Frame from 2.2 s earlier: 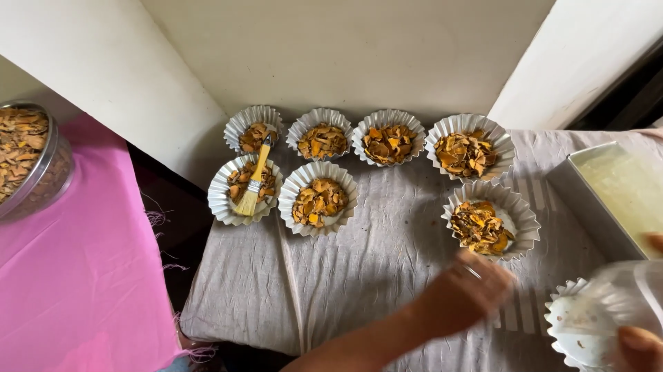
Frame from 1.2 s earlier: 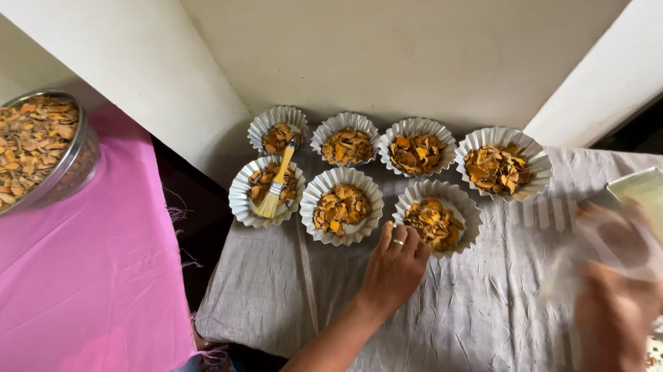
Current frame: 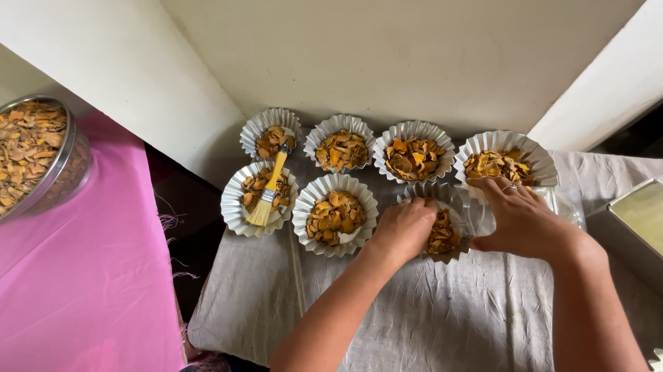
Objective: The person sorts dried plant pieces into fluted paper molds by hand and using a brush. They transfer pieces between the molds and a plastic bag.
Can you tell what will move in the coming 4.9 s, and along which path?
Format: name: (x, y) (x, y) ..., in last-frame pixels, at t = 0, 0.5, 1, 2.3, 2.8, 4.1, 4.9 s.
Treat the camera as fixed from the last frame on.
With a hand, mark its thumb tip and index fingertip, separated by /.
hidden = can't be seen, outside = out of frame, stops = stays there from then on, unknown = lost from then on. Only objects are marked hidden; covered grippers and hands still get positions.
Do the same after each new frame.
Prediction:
clear plastic zip bag: (508, 210) (505, 214) (499, 214) (492, 215) (495, 217) (501, 219) (493, 214)
portion of dried orange plant pieces: (441, 232) (441, 232) (441, 232) (447, 237) (453, 224) (452, 221) (477, 208)
left hand: (412, 228)/(429, 219) (443, 212)/(439, 213) (449, 199)/(458, 190) (460, 209)/(459, 193) (437, 201)/(451, 196) (424, 218)/(439, 212) (459, 199)/(473, 180)
right hand: (470, 250)/(468, 183) (467, 250)/(466, 180) (466, 248)/(474, 181) (462, 249)/(466, 183) (466, 248)/(471, 181) (477, 249)/(481, 183) (472, 247)/(483, 179)

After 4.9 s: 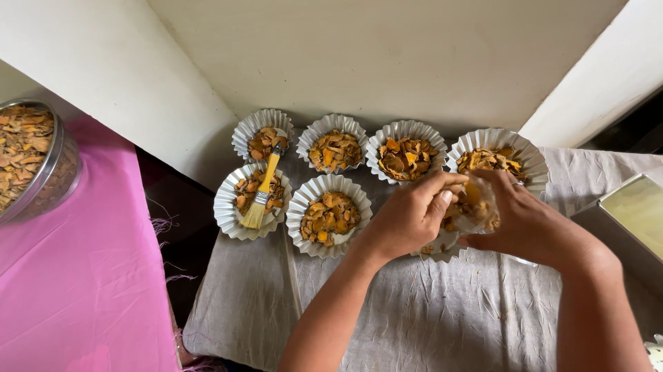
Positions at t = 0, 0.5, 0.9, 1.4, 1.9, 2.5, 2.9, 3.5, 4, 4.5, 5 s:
clear plastic zip bag: (485, 212) (526, 202) (520, 219) (497, 227) (486, 226) (479, 223) (503, 221) (503, 230) (497, 232) (491, 228) (487, 229)
portion of dried orange plant pieces: (468, 207) (518, 196) (520, 216) (497, 228) (486, 225) (473, 216) (498, 217) (499, 224) (490, 226) (484, 222) (479, 221)
left hand: (450, 198)/(463, 179) (429, 214)/(439, 199) (418, 231)/(438, 231) (413, 226)/(429, 222) (446, 204)/(446, 192) (447, 209)/(472, 185) (414, 233)/(434, 230) (418, 227)/(439, 203) (414, 226)/(433, 210) (427, 227)/(432, 195) (442, 214)/(441, 212)
right hand: (464, 246)/(474, 177) (506, 241)/(530, 163) (493, 247)/(511, 179) (474, 251)/(482, 190) (468, 252)/(473, 192) (462, 250)/(470, 193) (484, 254)/(502, 180) (482, 256)/(492, 192) (476, 257)/(483, 194) (472, 253)/(479, 195) (470, 254)/(477, 196)

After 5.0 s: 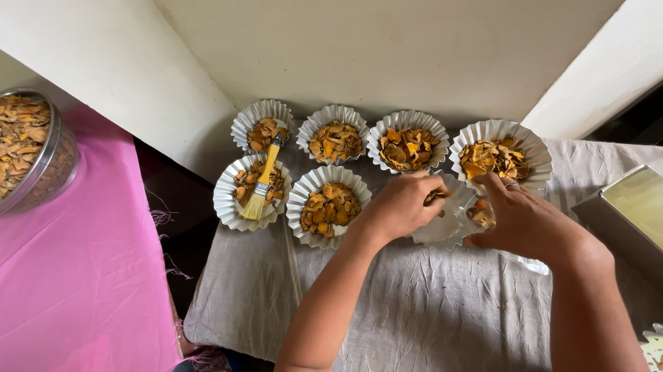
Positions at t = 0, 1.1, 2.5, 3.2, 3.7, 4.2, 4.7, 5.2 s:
left hand: (442, 206)/(441, 204) (441, 183)/(452, 178) (455, 212)/(436, 216) (456, 194)/(469, 185) (426, 243)/(429, 212) (428, 235)/(440, 204) (432, 230)/(445, 211) (461, 200)/(463, 200)
right hand: (469, 245)/(477, 188) (473, 249)/(487, 177) (476, 246)/(494, 189) (470, 248)/(478, 188) (473, 249)/(485, 189) (473, 252)/(486, 188) (475, 251)/(486, 191) (468, 251)/(483, 200)

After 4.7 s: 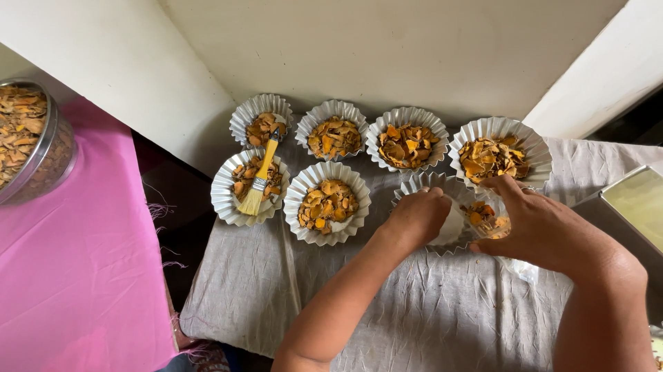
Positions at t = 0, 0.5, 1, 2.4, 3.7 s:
clear plastic zip bag: (491, 222) (486, 224) (505, 216) (474, 208) (447, 211)
portion of dried orange plant pieces: (484, 216) (479, 218) (501, 212) (473, 221) (439, 230)
left hand: (430, 227)/(444, 208) (459, 199)/(462, 198) (418, 218)/(428, 220) (444, 210)/(446, 187) (454, 189)/(451, 184)
right hand: (473, 249)/(486, 189) (466, 250)/(482, 198) (482, 246)/(501, 179) (501, 178)/(486, 180) (474, 178)/(467, 173)

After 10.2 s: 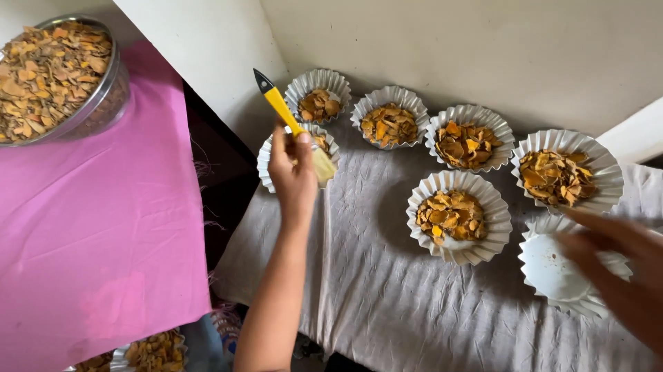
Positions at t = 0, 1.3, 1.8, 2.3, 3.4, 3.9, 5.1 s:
yellow-handled brush: (295, 128) (435, 212) (410, 199) (405, 199) (420, 214) (407, 199) (419, 220)
left hand: (305, 135)/(294, 121) (455, 215)/(450, 207) (429, 200)/(416, 187) (429, 200)/(413, 183) (442, 217)/(439, 208) (426, 199)/(417, 186) (451, 223)/(442, 212)
right hand: (561, 243)/(561, 213) (516, 233)/(511, 222) (495, 236)/(492, 213) (464, 217)/(463, 198) (538, 247)/(543, 228) (500, 233)/(498, 215) (491, 213)/(487, 214)

